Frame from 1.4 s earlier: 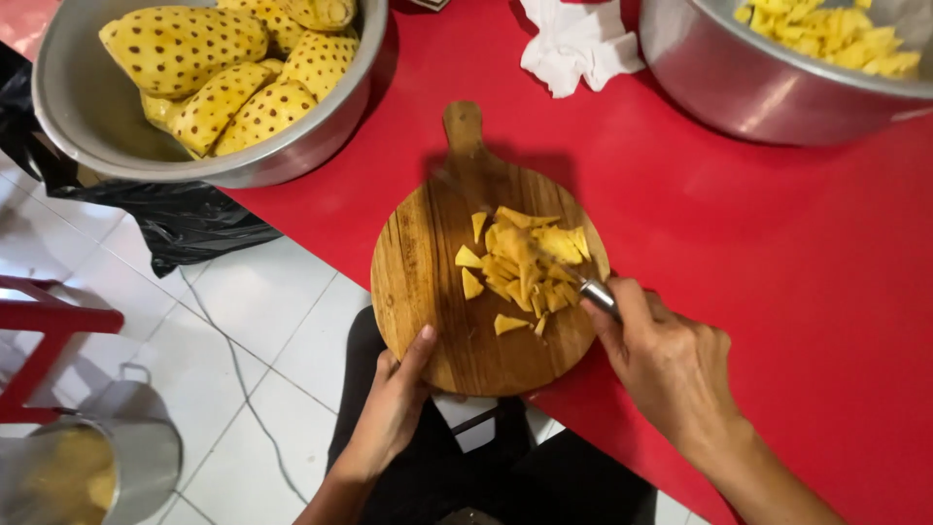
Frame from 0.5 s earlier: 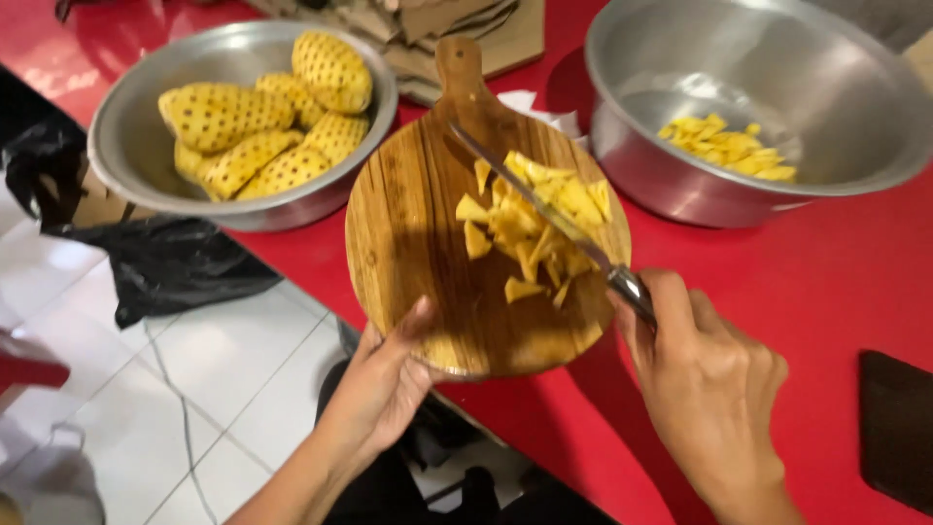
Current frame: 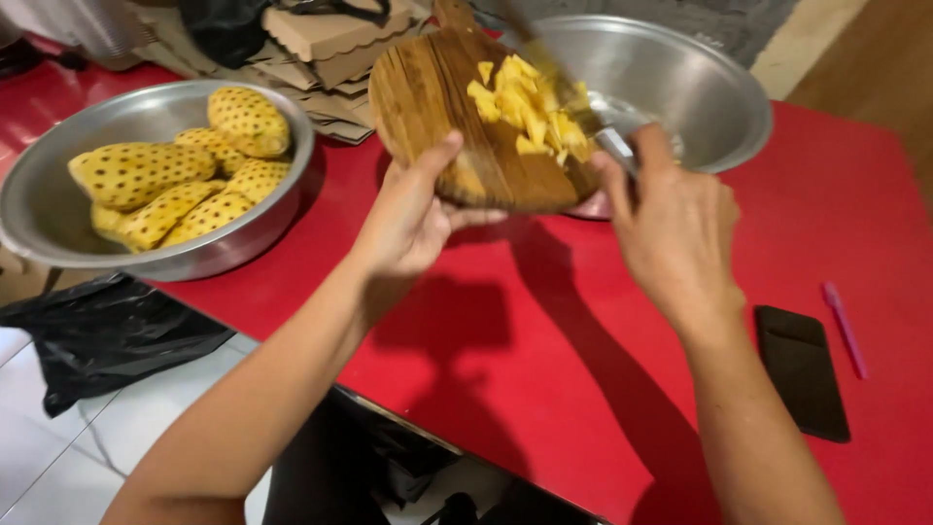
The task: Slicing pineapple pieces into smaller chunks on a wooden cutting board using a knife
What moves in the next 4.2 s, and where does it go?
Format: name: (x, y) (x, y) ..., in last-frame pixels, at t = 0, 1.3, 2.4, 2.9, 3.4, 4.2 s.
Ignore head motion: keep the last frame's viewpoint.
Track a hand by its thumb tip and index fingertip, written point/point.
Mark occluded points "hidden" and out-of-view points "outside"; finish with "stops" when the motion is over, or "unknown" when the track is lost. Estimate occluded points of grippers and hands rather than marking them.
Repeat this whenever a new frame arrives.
round wooden cutting board: (488, 120) (538, 58) (532, 69) (449, 188) (437, 336) (414, 336)
metal kitchen knife: (569, 95) (637, 101) (640, 76) (660, 104) (480, 260) (466, 312)
pile of chopped pineapple: (532, 109) (613, 143) stops
peeled pineapple piece: (165, 213) (165, 213) (165, 213) (165, 213) (165, 213) (180, 199)
left hand: (459, 136)/(456, 122) (547, 52)/(521, 35) (545, 73)/(512, 54) (388, 215)/(408, 209) (353, 356)/(382, 350) (195, 213)/(144, 220)
right hand: (601, 159)/(638, 153) (651, 138)/(681, 137) (649, 108)/(661, 132) (667, 147)/(666, 165) (512, 305)/(523, 301) (490, 342)/(498, 323)

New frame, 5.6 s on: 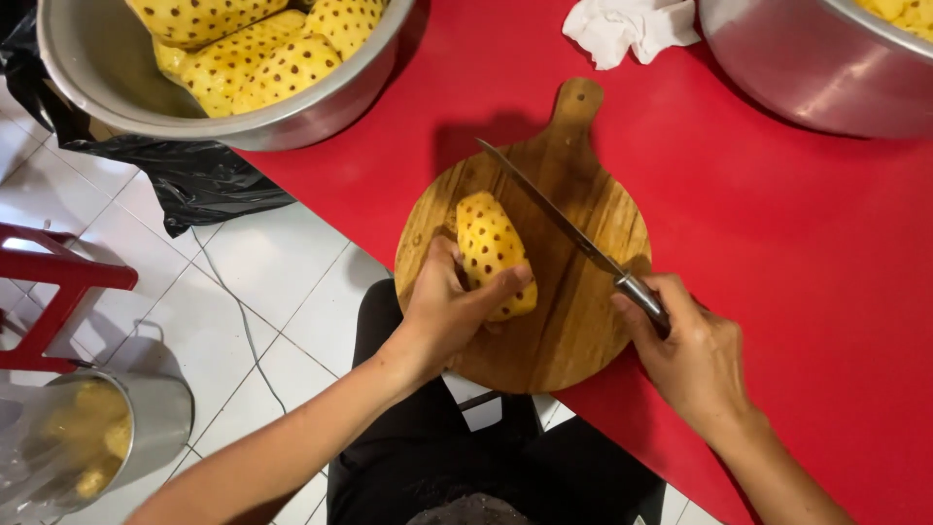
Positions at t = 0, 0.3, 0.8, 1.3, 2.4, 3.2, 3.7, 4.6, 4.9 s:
metal kitchen knife: (580, 241) (571, 252) (567, 262) (566, 260) (583, 276) (525, 234) (592, 294) (550, 280) (560, 276)
peeled pineapple piece: (494, 255) (510, 265) (517, 260) (516, 254) (480, 248) (461, 245) (469, 229) (479, 236) (477, 229)
left hand: (534, 267)/(481, 265) (537, 277)/(493, 273) (521, 248)/(493, 269) (520, 250)/(474, 221) (507, 246)/(471, 229) (500, 250)/(468, 226) (498, 244)/(473, 221) (510, 254)/(476, 230) (513, 245)/(475, 235)
right hand: (618, 307)/(636, 294) (611, 309)/(630, 306) (608, 316)/(627, 312) (608, 318)/(625, 313) (635, 368)/(689, 375) (575, 320)/(608, 309) (641, 406)/(685, 386) (588, 374)/(620, 366) (600, 374)/(627, 367)

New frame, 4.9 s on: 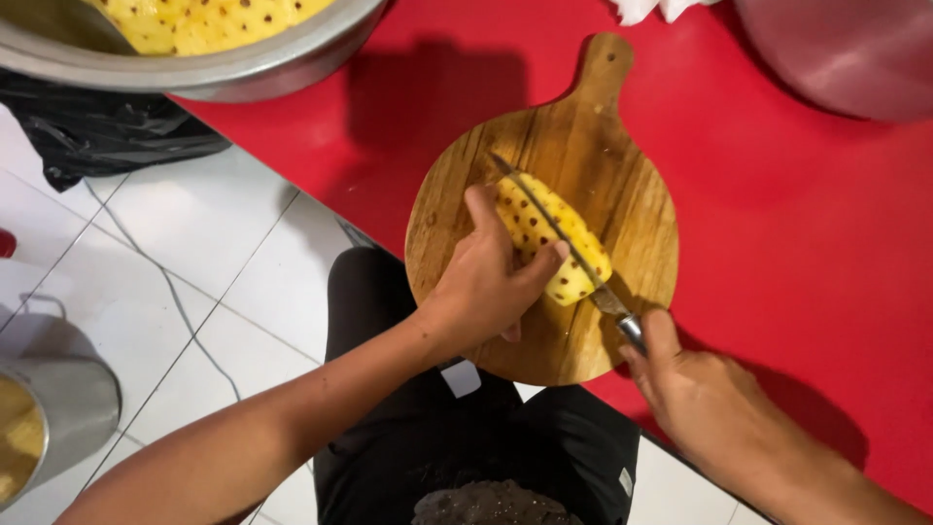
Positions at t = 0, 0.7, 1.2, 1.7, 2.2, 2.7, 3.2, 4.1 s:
metal kitchen knife: (580, 262) (578, 268) (574, 306) (549, 232) (591, 277) (598, 275) (608, 274) (622, 240)
peeled pineapple piece: (551, 238) (542, 237) (569, 209) (576, 220) (654, 229) stops
pineapple wedge: hidden hidden hidden hidden (533, 254) (526, 242) (473, 173) (405, 159)
left hand: (563, 244)/(513, 229) (550, 245)/(511, 233) (557, 255)/(522, 230) (554, 259)/(521, 236) (539, 267)/(517, 231) (580, 283)/(514, 230) (497, 211)/(464, 162) (427, 222)/(397, 182)
right hand: (626, 366)/(652, 358) (625, 362)/(645, 358) (665, 424)/(667, 389) (599, 323)/(611, 310) (625, 371)/(657, 373) (634, 364)/(667, 368) (647, 359)/(662, 372) (664, 331)/(687, 323)

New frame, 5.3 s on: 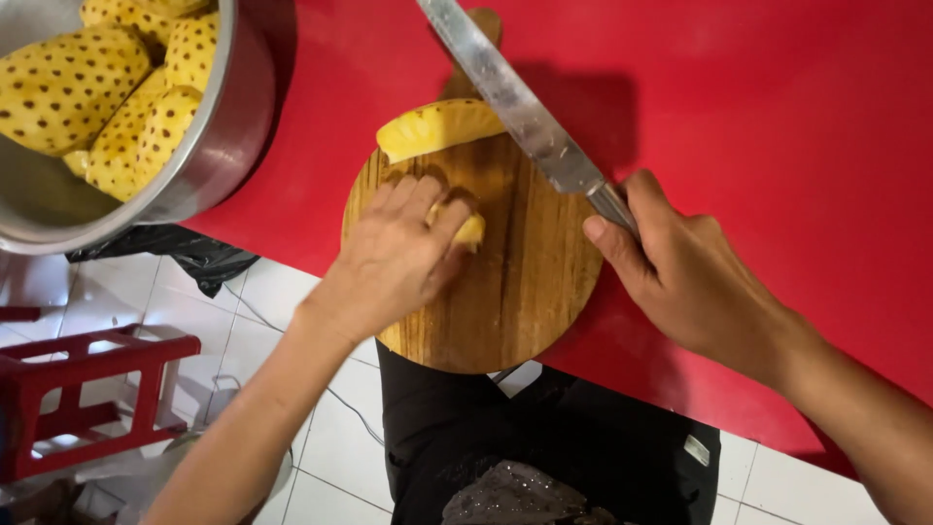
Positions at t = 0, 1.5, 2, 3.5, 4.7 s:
metal kitchen knife: (536, 131) (467, 279) (496, 274) (474, 261) (482, 282)
peeled pineapple piece: (455, 223) (426, 283) (429, 325) (429, 325) (419, 288)
left hand: (461, 245)/(459, 210) (436, 267)/(428, 279) (425, 252)/(404, 242) (92, 104)/(9, 80) (420, 267)/(412, 299)
right hand: (595, 229)/(633, 240) (572, 310)/(572, 306) (589, 286)/(561, 274) (557, 293)/(581, 294) (578, 333)/(584, 312)

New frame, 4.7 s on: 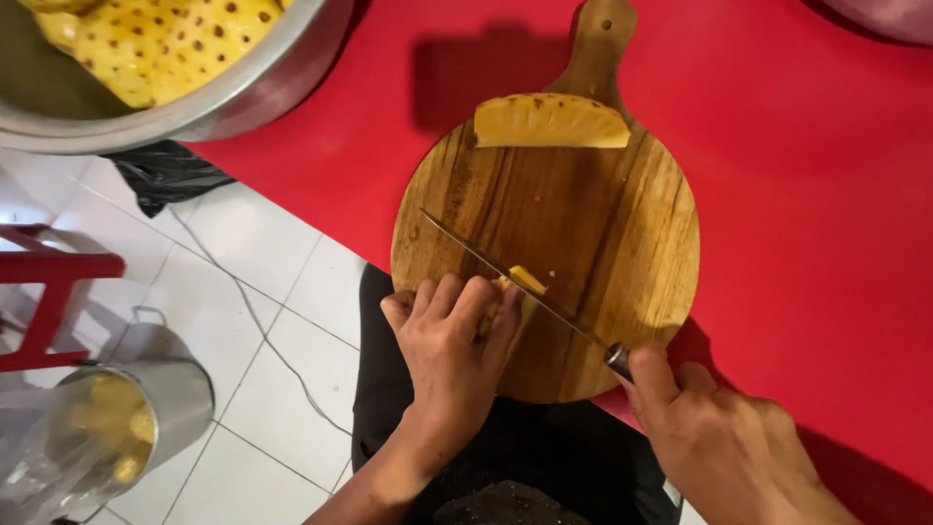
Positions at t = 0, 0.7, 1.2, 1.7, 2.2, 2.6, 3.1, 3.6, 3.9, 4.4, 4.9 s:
metal kitchen knife: (542, 302) (571, 266) (589, 284) (586, 293) (566, 270) (572, 259) (580, 266) (542, 251) (582, 264) (570, 284) (547, 265)
peeled pineapple piece: (499, 303) (511, 312) (553, 288) (552, 291) (553, 289) (555, 290) (551, 288) stops
left hand: (513, 284)/(494, 316) (510, 356)/(493, 305) (545, 277)/(537, 278) (542, 269)/(530, 282) (543, 269)/(540, 275) (548, 269)/(529, 282) (541, 272)/(521, 289) stops
right hand: (642, 382)/(655, 362) (637, 357)/(677, 340) (652, 363)/(709, 386) (691, 374)/(714, 363) (690, 359)/(678, 353) (640, 350)/(683, 345) (658, 337)/(703, 352) (697, 305)/(671, 303) (640, 331)/(687, 325) (674, 376)/(689, 366) (665, 356)/(656, 334)

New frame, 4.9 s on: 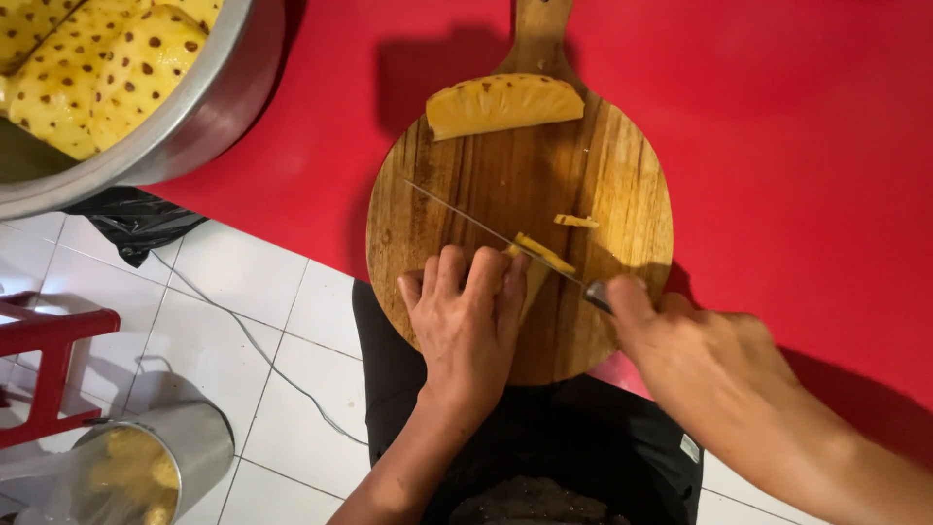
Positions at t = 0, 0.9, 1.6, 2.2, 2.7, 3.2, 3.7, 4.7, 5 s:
metal kitchen knife: (525, 251) (527, 255) (550, 263) (547, 274) (526, 269) (546, 246) (549, 288) (565, 249) (542, 284)
peeled pineapple piece: (528, 280) (530, 281) (529, 296) (526, 289) (523, 292) (515, 293) (516, 292) (516, 310) (517, 309)
left hand: (517, 261)/(504, 278) (520, 262)/(502, 289) (521, 276)/(507, 301) (509, 270)/(498, 303) (516, 264)/(502, 300) (509, 297)/(492, 294) (509, 274)/(485, 304) (512, 320)/(493, 305) (513, 308)/(493, 307)
right hand: (656, 323)/(642, 303) (665, 318)/(645, 314) (706, 313)/(682, 315) (646, 341)/(691, 345) (672, 323)/(651, 304) (632, 322)/(686, 319) (669, 349)/(690, 349) (649, 328)/(684, 314) (633, 357)/(682, 346)

